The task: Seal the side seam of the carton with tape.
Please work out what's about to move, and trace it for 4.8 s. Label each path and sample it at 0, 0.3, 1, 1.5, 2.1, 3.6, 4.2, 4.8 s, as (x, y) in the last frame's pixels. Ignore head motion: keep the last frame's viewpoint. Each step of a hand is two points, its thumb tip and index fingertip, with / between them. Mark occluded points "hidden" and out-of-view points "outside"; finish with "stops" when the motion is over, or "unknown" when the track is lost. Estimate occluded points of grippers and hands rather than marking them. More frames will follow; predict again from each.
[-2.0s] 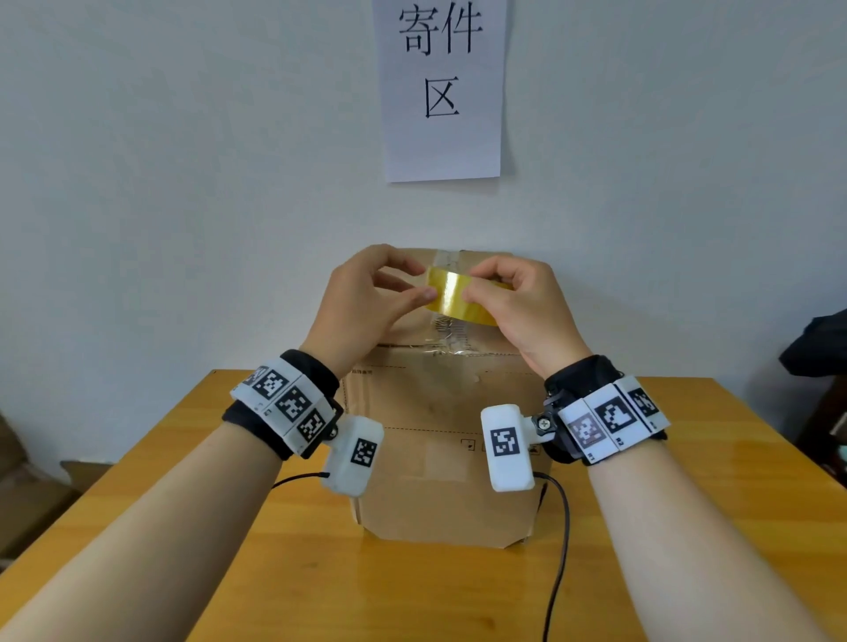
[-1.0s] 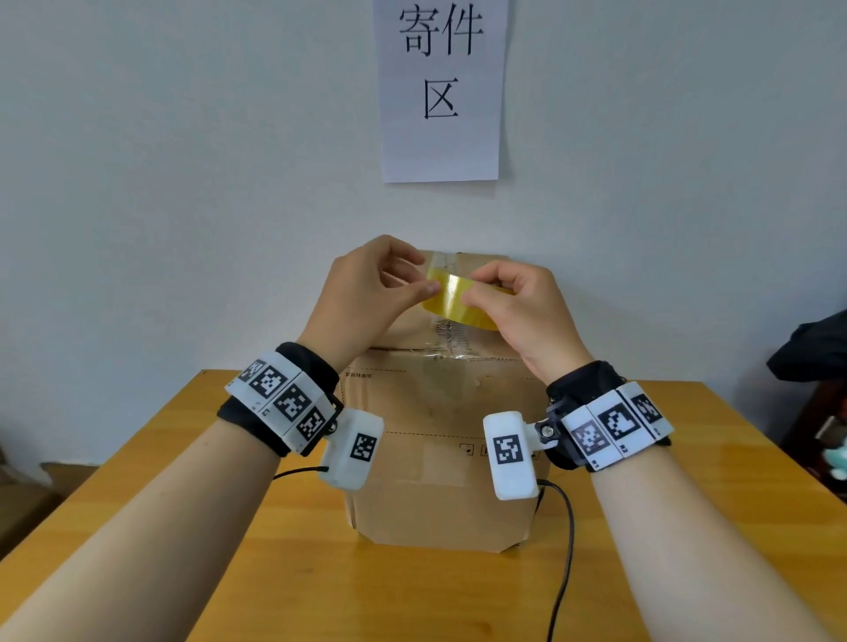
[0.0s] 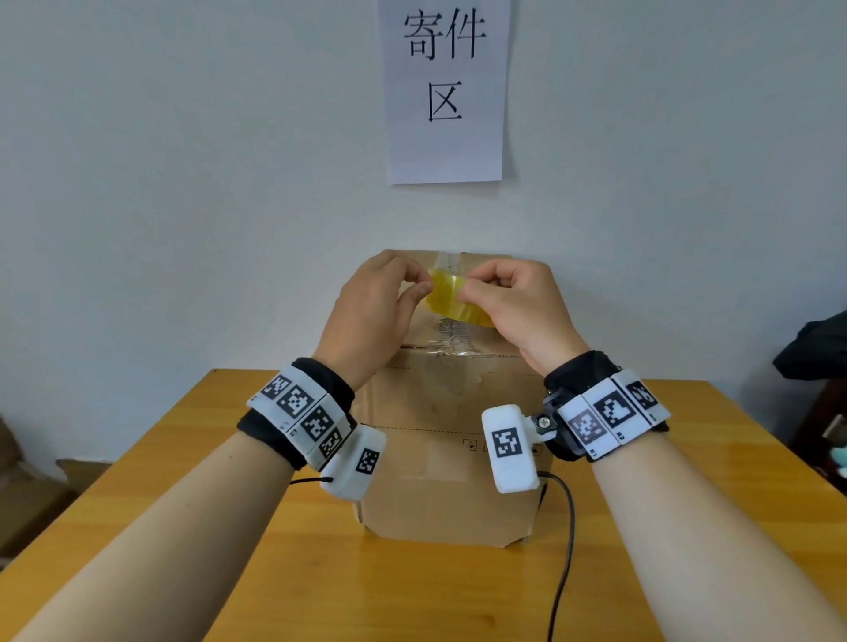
yellow tape roll: (463, 299) (461, 300) (462, 292) (469, 298) (474, 316) (503, 372) (517, 357) (546, 365)
left hand: (424, 282)/(425, 285) (418, 284)/(421, 286) (416, 283)/(416, 285) (398, 266)/(401, 272) (356, 243)/(360, 252) (266, 281)/(277, 292) (282, 310)/(293, 322) (293, 337)/(303, 350)
right hand: (456, 286)/(458, 287) (451, 289)/(453, 287) (444, 291)/(478, 318) (460, 304)/(486, 326) (455, 342)/(504, 363) (464, 310)/(540, 349) (469, 330)/(517, 345) (502, 321)/(555, 345)

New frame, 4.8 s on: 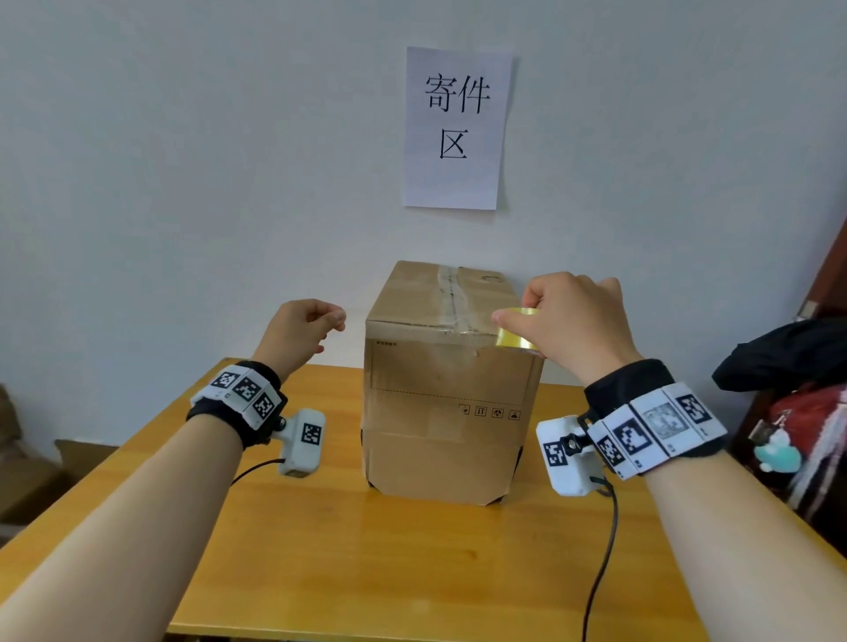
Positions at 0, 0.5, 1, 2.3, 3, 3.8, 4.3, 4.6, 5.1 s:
left hand: (337, 310)/(344, 321) (333, 303)/(341, 311) (346, 308)/(352, 315) (373, 300)/(378, 308) (384, 298)/(377, 289) (398, 303)/(376, 287) (374, 298)/(376, 291) (446, 293)/(402, 265) (449, 305)/(433, 267)

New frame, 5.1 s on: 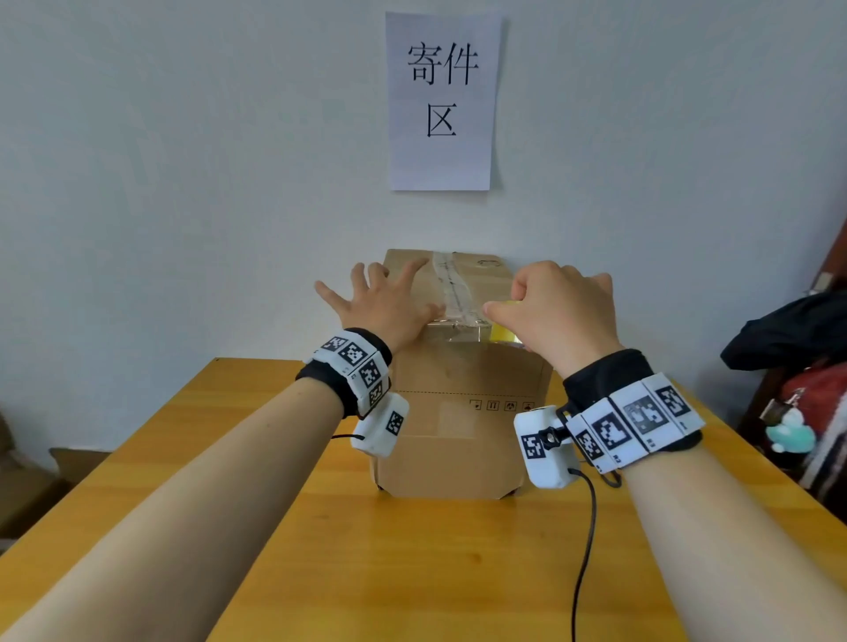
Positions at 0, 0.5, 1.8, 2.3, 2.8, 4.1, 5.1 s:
yellow tape roll: (516, 324) (515, 327) (606, 332) (607, 334) (598, 348) (574, 361) (576, 362)
brown cardboard carton: (455, 372) (455, 372) (455, 372) (455, 372) (455, 372) (437, 373) (440, 374)
left hand: (441, 297)/(422, 256) (486, 318)/(448, 261) (485, 319)/(436, 305) (485, 318)/(437, 302) (444, 294)/(424, 294) (464, 294)/(422, 259) (548, 310)/(520, 269)
right hand: (494, 295)/(522, 309) (485, 299)/(517, 311) (572, 309)/(593, 308) (583, 311)/(610, 334) (573, 320)/(604, 349) (546, 329)/(569, 356) (541, 322)/(568, 356)

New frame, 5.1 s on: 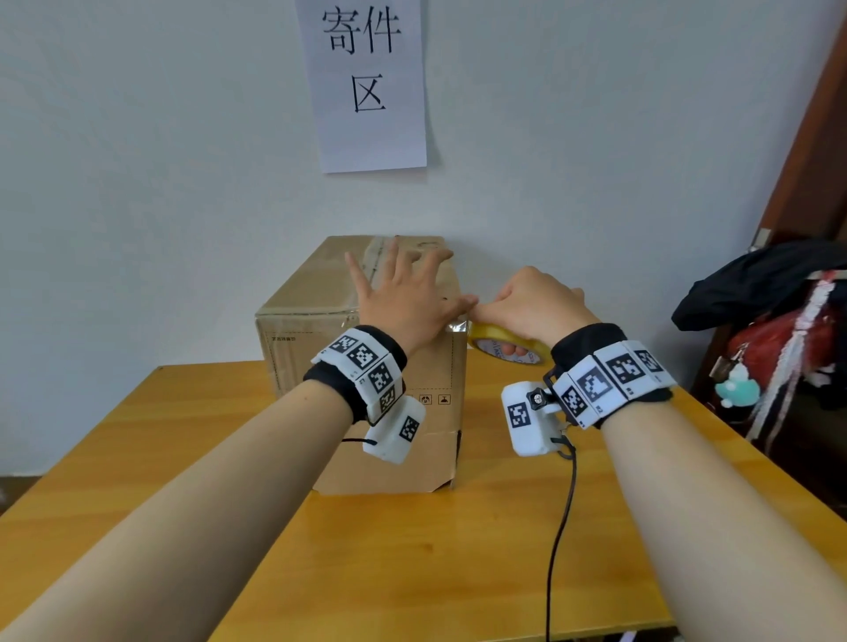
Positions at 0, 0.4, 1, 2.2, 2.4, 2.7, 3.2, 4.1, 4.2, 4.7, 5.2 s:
yellow tape roll: (508, 342) (508, 343) (507, 342) (505, 344) (504, 345) (505, 345) (504, 345) (435, 350) (437, 349) (441, 360) (472, 341)
brown cardboard carton: (371, 364) (371, 364) (371, 364) (371, 364) (371, 364) (371, 364) (371, 369) (319, 380) stops
left hand: (475, 289)/(448, 247) (476, 324)/(441, 251) (458, 338)/(420, 249) (378, 305)/(321, 237) (374, 320)/(311, 236) (335, 298)/(279, 241) (268, 303)/(239, 279) (403, 323)/(402, 291) (397, 339)/(396, 300) (412, 322)/(393, 298) (407, 329)/(392, 301)
right hand: (470, 303)/(502, 335) (472, 307)/(502, 336) (478, 308)/(507, 338) (474, 309)/(504, 344) (475, 310)/(505, 345) (474, 308)/(502, 343) (471, 306)/(501, 342) (392, 319)/(434, 351) (390, 323)/(429, 351) (420, 338)/(435, 364) (432, 329)/(479, 351)

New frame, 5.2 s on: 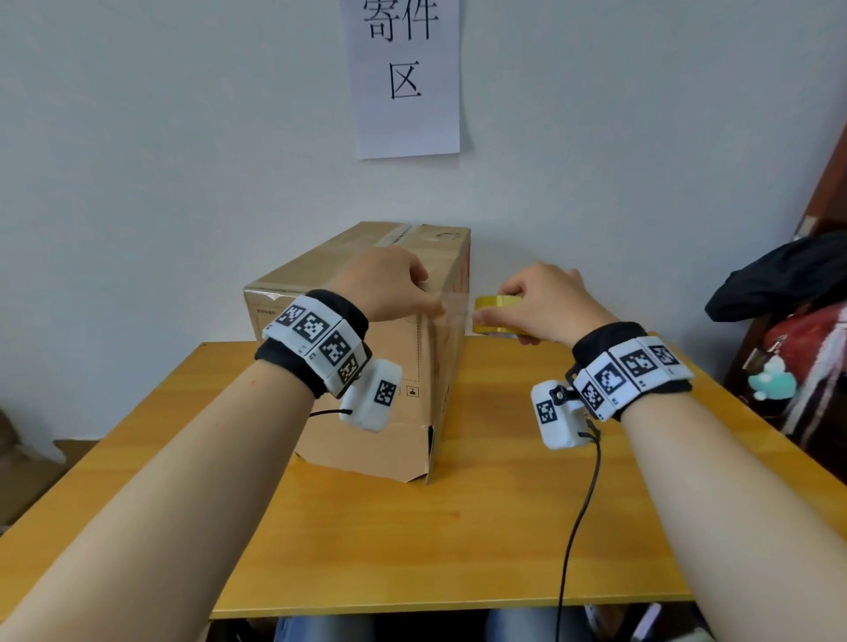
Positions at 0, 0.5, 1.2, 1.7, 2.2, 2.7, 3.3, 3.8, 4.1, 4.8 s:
yellow tape roll: (504, 316) (475, 313) (468, 315) (470, 314) (465, 308) (485, 328) (494, 323) (494, 326) (494, 328) (483, 339)
black-handled scissors: (588, 423) (588, 423) (588, 423) (588, 423) (588, 423) (588, 423) (588, 423) (545, 427) (543, 424) (568, 321)
left hand: (443, 303)/(428, 278) (440, 281)/(426, 282) (440, 333)/(432, 279) (441, 299)/(431, 270) (430, 289)/(425, 298) (424, 293)/(433, 302) (433, 296)/(438, 261) (435, 297)/(436, 269) (432, 296)/(432, 273) (438, 288)/(431, 304)
right hand: (466, 304)/(510, 326) (438, 300)/(472, 311) (436, 299)/(468, 315) (432, 295)/(464, 317) (435, 323)/(465, 318) (525, 285)/(511, 303) (565, 424)/(569, 435) (544, 431)/(530, 430) (524, 441)/(556, 443) (541, 317)/(542, 323)

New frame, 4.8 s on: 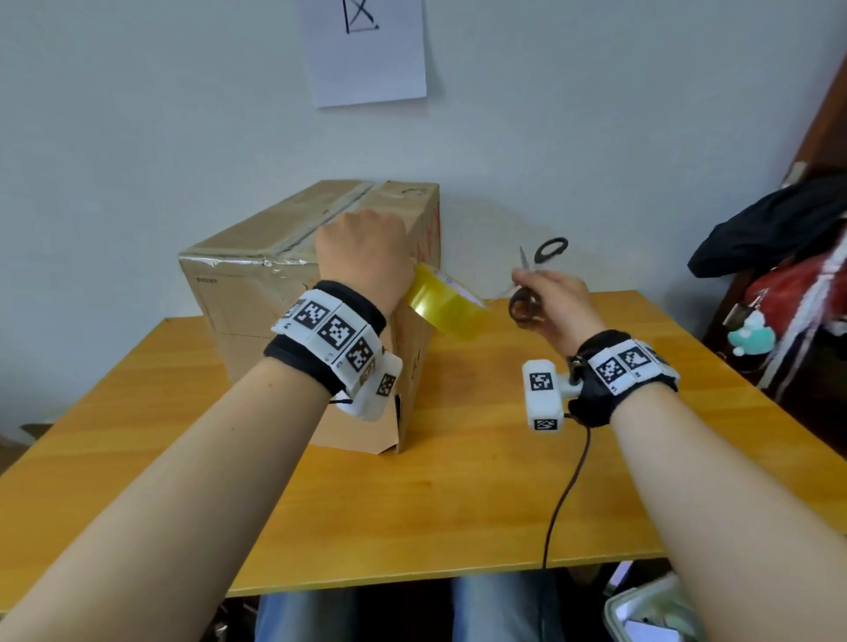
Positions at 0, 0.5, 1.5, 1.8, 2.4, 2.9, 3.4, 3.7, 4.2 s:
black-handled scissors: (532, 278) (461, 265) (462, 238) (456, 216) (437, 238) (437, 236) (430, 237) (431, 238) (482, 205)
left hand: (396, 248)/(387, 265) (404, 250)/(388, 254) (459, 295)/(458, 317) (455, 272)/(463, 301) (451, 275)/(461, 283) (449, 273)/(463, 282) (453, 267)/(459, 287) (448, 273)/(460, 287) (458, 296)/(469, 305)
right hand: (512, 276)/(513, 283) (436, 266)/(447, 285) (430, 241)/(458, 267) (416, 230)/(438, 236) (416, 254)/(432, 261) (420, 249)/(429, 264) (413, 251)/(422, 260) (418, 251)/(430, 262) (469, 212)/(466, 232)

